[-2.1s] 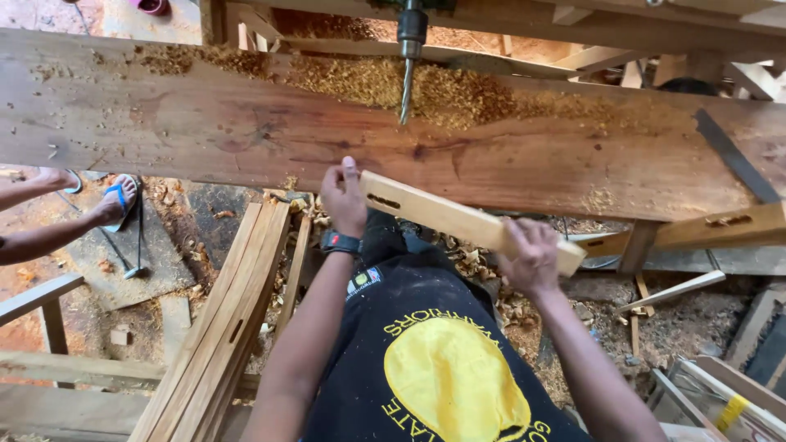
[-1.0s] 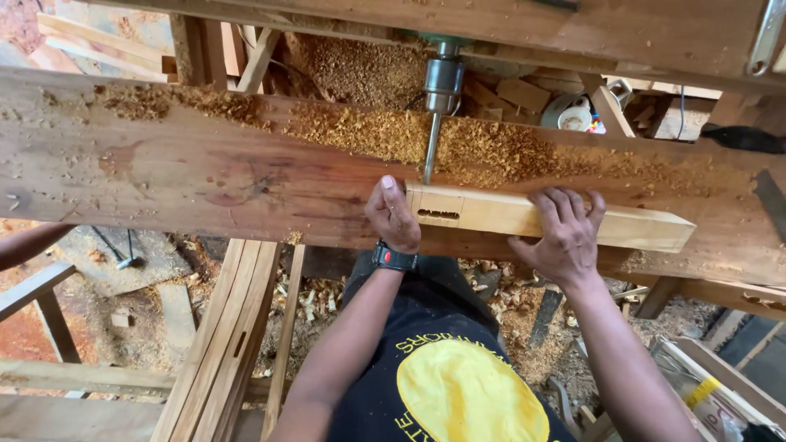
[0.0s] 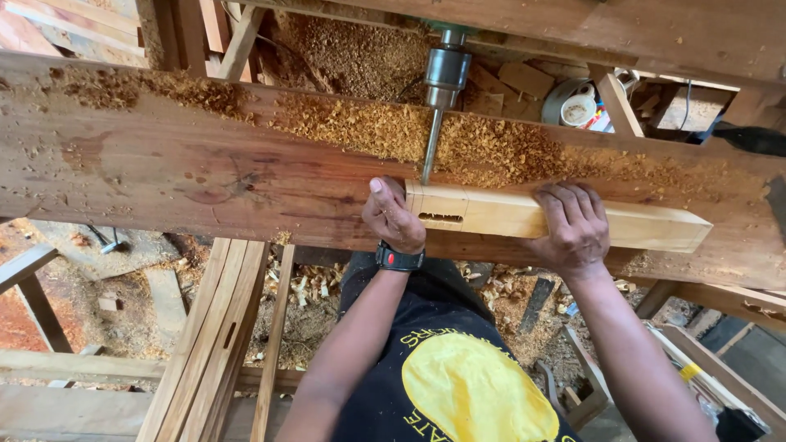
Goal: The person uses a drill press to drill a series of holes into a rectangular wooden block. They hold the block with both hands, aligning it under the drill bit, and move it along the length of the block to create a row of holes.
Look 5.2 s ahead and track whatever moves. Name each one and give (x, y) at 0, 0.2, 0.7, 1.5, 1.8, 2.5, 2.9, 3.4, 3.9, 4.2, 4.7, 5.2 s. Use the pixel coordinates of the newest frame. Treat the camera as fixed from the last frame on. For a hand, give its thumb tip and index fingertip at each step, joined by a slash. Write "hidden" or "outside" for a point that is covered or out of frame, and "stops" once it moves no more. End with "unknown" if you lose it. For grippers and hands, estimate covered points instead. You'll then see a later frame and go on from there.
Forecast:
left hand: (372, 187)/(398, 212) (372, 186)/(399, 213) (381, 188)/(403, 211) (372, 179)/(396, 213) (372, 178)/(399, 210) (374, 169)/(399, 195) (374, 164)/(395, 193) (387, 149)/(402, 174) (384, 185)/(391, 217) (379, 174)/(388, 204) (378, 172)/(387, 204) (377, 173)/(392, 195)
right hand: (515, 215)/(535, 195) (517, 215)/(535, 196) (516, 219)/(534, 197) (514, 213)/(532, 193) (516, 212)/(533, 192) (522, 203)/(537, 184) (523, 199)/(539, 183) (506, 212)/(536, 187) (523, 225)/(537, 199) (515, 216)/(534, 197) (521, 208)/(535, 195) (523, 206)/(536, 192)

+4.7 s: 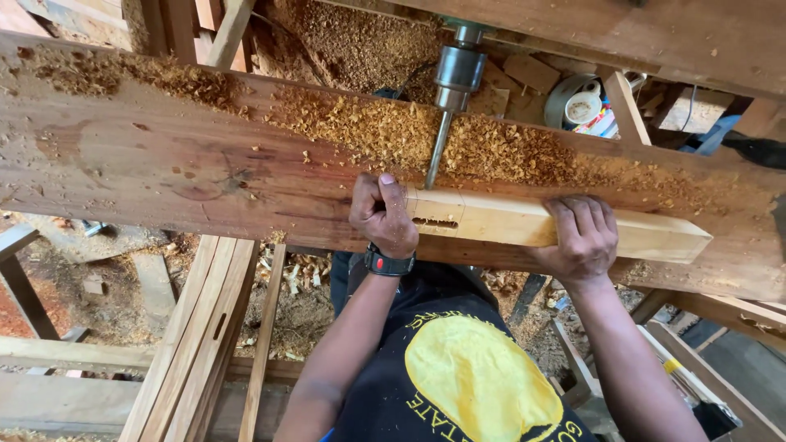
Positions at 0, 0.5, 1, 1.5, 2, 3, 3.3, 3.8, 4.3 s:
left hand: (382, 175)/(390, 209) (381, 175)/(396, 199) (380, 168)/(395, 193) (380, 162)/(398, 186) (381, 158)/(397, 184) (375, 185)/(381, 215) (372, 176)/(377, 209) (371, 173)/(384, 203) (369, 175)/(387, 196)
right hand: (529, 217)/(545, 204) (532, 215)/(546, 202) (536, 214)/(546, 197) (544, 207)/(551, 194) (528, 207)/(550, 192) (516, 232)/(533, 211) (515, 229)/(537, 211) (521, 224)/(534, 207) (517, 220)/(538, 204)

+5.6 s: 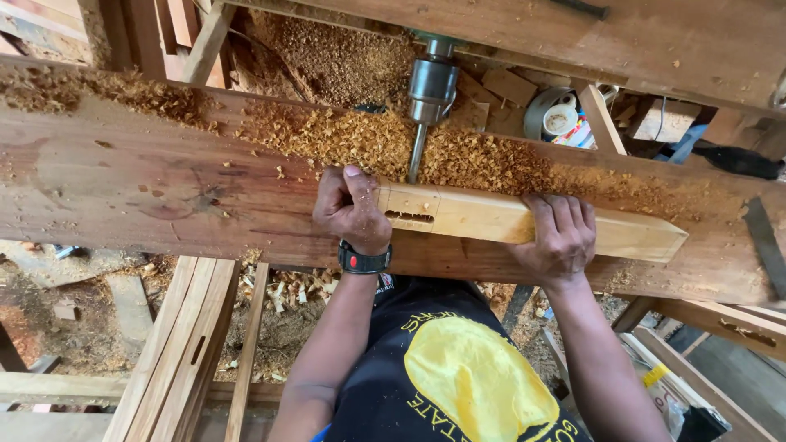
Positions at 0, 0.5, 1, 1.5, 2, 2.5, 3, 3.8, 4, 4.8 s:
rectangular wooden block with slot: (526, 223) (526, 244) (513, 245) (512, 241) (513, 238) (514, 234) (517, 228) (522, 220) (524, 225) (501, 246)
left hand: (351, 167)/(373, 188) (359, 184)/(365, 209) (347, 189)/(363, 213) (344, 182)/(365, 207) (340, 183)/(364, 204) (343, 182)/(366, 203) (340, 174)/(366, 195) (349, 165)/(368, 186) (351, 157)/(362, 187) (333, 184)/(352, 213)
right hand: (507, 215)/(527, 200) (495, 233)/(520, 218) (487, 245)/(508, 221) (492, 236)/(509, 218) (496, 229)/(509, 215) (494, 225)/(513, 209) (501, 218)/(513, 204) (497, 213)/(520, 199) (500, 214)/(519, 201) (487, 239)/(508, 225)

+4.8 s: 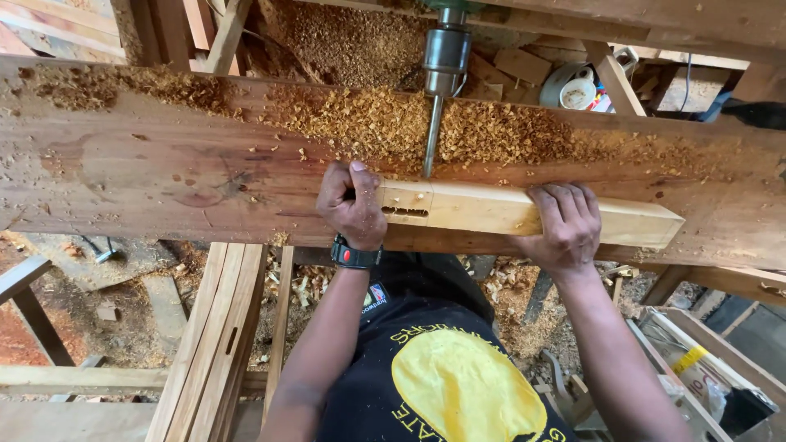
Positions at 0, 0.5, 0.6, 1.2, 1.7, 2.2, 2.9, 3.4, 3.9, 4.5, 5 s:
rectangular wooden block with slot: (523, 214) (524, 209) (523, 209) (523, 207) (524, 205) (528, 197) (531, 185) (531, 192) (535, 206) (541, 196) (534, 206)
left hand: (354, 161)/(373, 188) (353, 157)/(373, 182) (352, 157)/(373, 182) (350, 158)/(373, 180) (349, 160)/(374, 180) (346, 162)/(372, 177) (341, 151)/(371, 167) (357, 144)/(374, 165) (355, 167)/(378, 187) (360, 146)/(384, 166) (374, 196)/(385, 190)
right hand: (508, 210)/(529, 194) (503, 213)/(532, 191) (502, 212)/(530, 189) (505, 211)/(531, 187) (507, 209)/(532, 186) (515, 197)/(535, 176) (514, 185)/(539, 166) (511, 190)/(538, 173) (531, 205)/(554, 185) (556, 180)/(561, 181) (530, 206)/(554, 187)

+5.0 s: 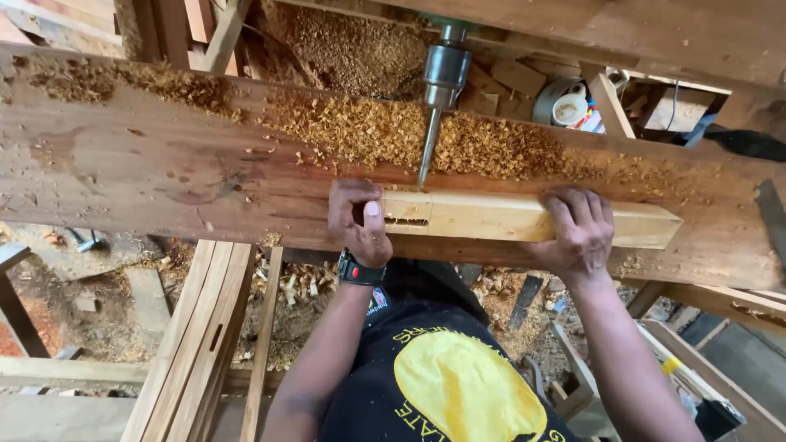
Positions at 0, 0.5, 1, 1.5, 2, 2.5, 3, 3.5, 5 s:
rectangular wooden block with slot: (523, 220) (522, 216) (521, 214) (523, 213) (524, 207) (525, 206) (531, 204) (522, 205) (533, 202)
left hand: (369, 204)/(380, 198) (360, 194)/(379, 194) (359, 195)/(378, 190) (360, 197)/(379, 189) (361, 188)/(381, 186) (363, 179)/(381, 179) (372, 168)/(387, 176) (362, 169)/(384, 175) (371, 160)/(388, 175)
right hand: (519, 218)/(542, 202) (509, 222)/(540, 198) (511, 217)/(541, 196) (514, 214)/(541, 196) (513, 210)/(542, 193) (522, 203)/(544, 193) (517, 206)/(550, 189) (523, 204)/(540, 193) (527, 193)/(548, 186)

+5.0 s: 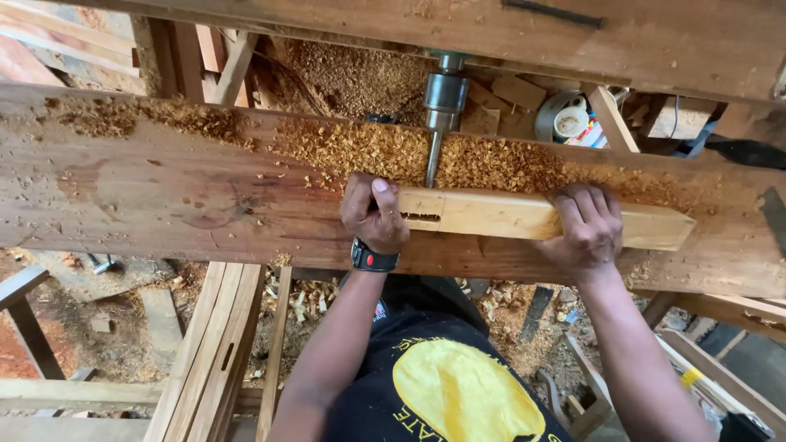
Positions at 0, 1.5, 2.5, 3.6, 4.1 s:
left hand: (377, 182)/(394, 196) (368, 217)/(396, 211) (368, 212)/(391, 215) (373, 191)/(398, 198) (378, 187)/(399, 199)
right hand: (531, 209)/(552, 202) (529, 230)/(551, 213) (533, 217)/(548, 208) (525, 216)/(560, 198) (536, 219)/(557, 209)

